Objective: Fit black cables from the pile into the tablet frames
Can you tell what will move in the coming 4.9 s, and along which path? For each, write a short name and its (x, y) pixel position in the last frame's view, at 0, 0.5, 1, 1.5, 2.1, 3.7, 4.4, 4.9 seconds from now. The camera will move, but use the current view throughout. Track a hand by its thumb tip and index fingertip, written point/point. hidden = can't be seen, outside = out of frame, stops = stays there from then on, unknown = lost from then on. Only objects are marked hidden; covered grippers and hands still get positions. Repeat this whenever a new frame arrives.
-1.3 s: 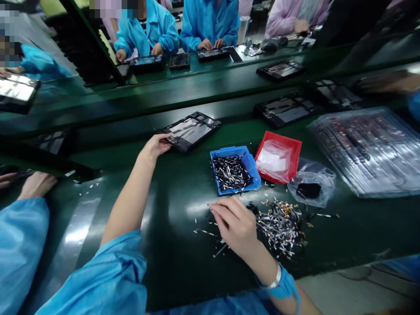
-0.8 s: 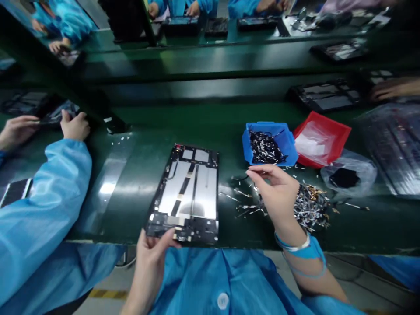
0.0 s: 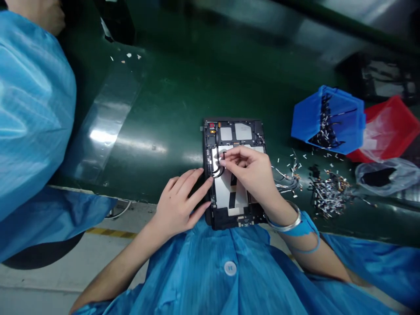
black tablet frame with silver panel: (235, 173) (235, 173) (235, 173) (235, 173) (235, 173) (237, 10) (269, 45) (269, 45)
left hand: (207, 200)/(211, 180) (208, 194)/(211, 180) (209, 196)/(211, 180) (215, 201)/(217, 178) (215, 203)/(217, 179) (215, 55)/(211, 18) (279, 198)/(286, 184) (276, 206)/(286, 189)
right hand: (220, 161)/(220, 159) (222, 156)/(224, 159) (220, 155)/(221, 157) (220, 155)/(219, 157) (227, 163)/(220, 150) (294, 176)/(288, 178) (322, 177)/(316, 177) (319, 173)/(314, 175)

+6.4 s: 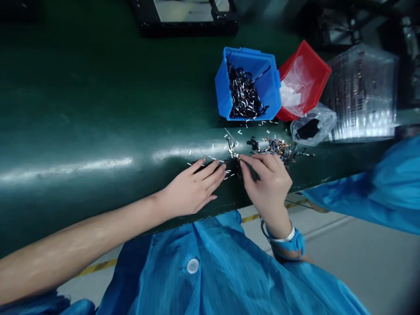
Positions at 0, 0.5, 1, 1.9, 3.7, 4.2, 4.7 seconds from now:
black tablet frame with silver panel: (187, 13) (187, 13) (187, 13) (187, 13) (187, 13) outside (104, 66)
thin black cable: hidden (227, 162) (217, 166) (209, 146) (198, 150) (225, 128) (224, 126)
left hand: (218, 195)/(225, 174) (218, 190)/(225, 171) (213, 166)/(208, 180) (209, 161)/(216, 165) (199, 159)/(201, 119) outside unknown
right hand: (240, 162)/(235, 158) (233, 159)/(230, 164) (240, 160)/(238, 160) (213, 156)/(205, 158) (219, 141)/(204, 131) (233, 126)/(224, 123) (236, 128)/(224, 125)

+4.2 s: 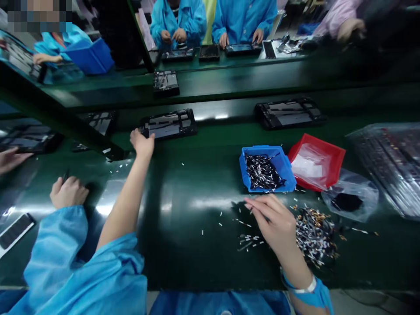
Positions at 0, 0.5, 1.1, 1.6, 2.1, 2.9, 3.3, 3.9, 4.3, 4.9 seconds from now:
black tablet frame with silver panel: (169, 124) (180, 161) (198, 220) (198, 220) (198, 220) (198, 220) (198, 220) (194, 224) (169, 177) (152, 151)
thin black cable: (244, 204) (244, 201) (198, 229) (175, 216) (174, 218) (177, 217) (177, 218) (178, 219) (178, 219) hidden
right hand: (251, 202)/(243, 200) (254, 203)/(244, 200) (208, 220)/(201, 221) (174, 215)/(174, 215) (172, 213)/(173, 211) (175, 207)/(180, 208) (183, 217)/(178, 211) (217, 243)/(218, 220) (256, 223)/(252, 223) (275, 214)/(275, 217)

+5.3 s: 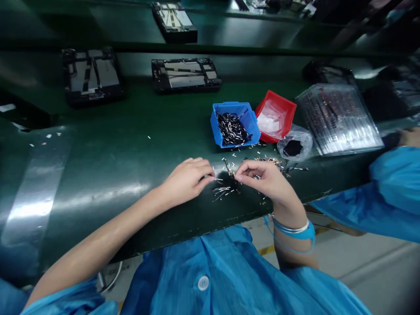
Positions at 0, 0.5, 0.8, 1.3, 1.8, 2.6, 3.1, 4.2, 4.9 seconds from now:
black tablet frame with silver panel: (186, 74) (186, 74) (186, 74) (186, 74) (186, 74) (150, 71) (146, 114) (173, 186) (173, 186)
thin black cable: (228, 168) (209, 166) (207, 167) (202, 167) (204, 160) (221, 153) (234, 156) (138, 190) (133, 189)
left hand: (215, 178)/(217, 180) (210, 171)/(214, 172) (208, 173)/(213, 168) (206, 176)/(210, 154) (205, 174)/(201, 148) (142, 69)/(125, 69) (132, 139)/(129, 144) (144, 223)/(144, 202) (142, 223)/(142, 200)
right hand: (233, 175)/(236, 179) (211, 171)/(206, 170) (223, 160)/(216, 160) (209, 171)/(205, 174) (216, 166)/(206, 155) (225, 158)/(220, 157) (233, 154)/(228, 157) (147, 183)/(145, 179) (138, 181)/(149, 180)

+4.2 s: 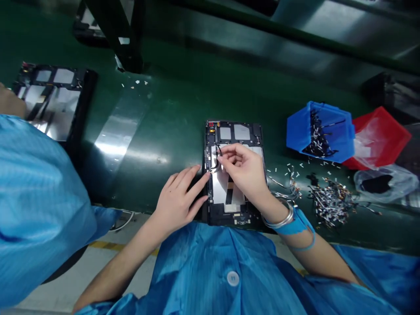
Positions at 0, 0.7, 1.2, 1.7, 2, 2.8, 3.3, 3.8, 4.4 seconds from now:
black tablet frame with silver panel: (234, 172) (234, 172) (234, 172) (234, 172) (234, 172) (234, 172) (234, 172) (238, 153) hidden
left hand: (205, 195)/(210, 174) (204, 194)/(213, 173) (205, 192)/(212, 169) (208, 188)/(210, 175) (216, 195)/(216, 171) (216, 194)/(216, 172) (204, 201)/(204, 177) (210, 181)/(208, 156) unknown
right hand: (219, 158)/(217, 153) (218, 153)/(224, 156) (216, 153)/(222, 157) (219, 154)/(220, 154) (218, 154)/(218, 155) (232, 159)/(217, 152) (275, 186)/(273, 170) (287, 191)/(274, 174) (320, 192)/(312, 192)

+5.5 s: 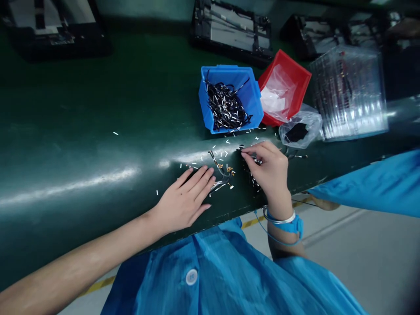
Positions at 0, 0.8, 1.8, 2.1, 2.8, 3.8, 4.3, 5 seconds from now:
thin black cable: hidden hidden hidden hidden hidden (208, 171) (198, 175) (192, 173)
left hand: (212, 204)/(215, 179) (210, 202)/(213, 178) (211, 206)/(217, 182) (211, 205)/(215, 180) (211, 205)/(215, 180) (197, 178)/(203, 170) (196, 178)/(206, 175) (191, 180)/(201, 150)
right hand: (245, 152)/(241, 154) (239, 152)/(236, 154) (233, 155)/(232, 159) (222, 165)/(220, 169) (219, 163)/(214, 166) (223, 165)/(220, 169) (205, 176)/(197, 177) (197, 175)/(191, 177)

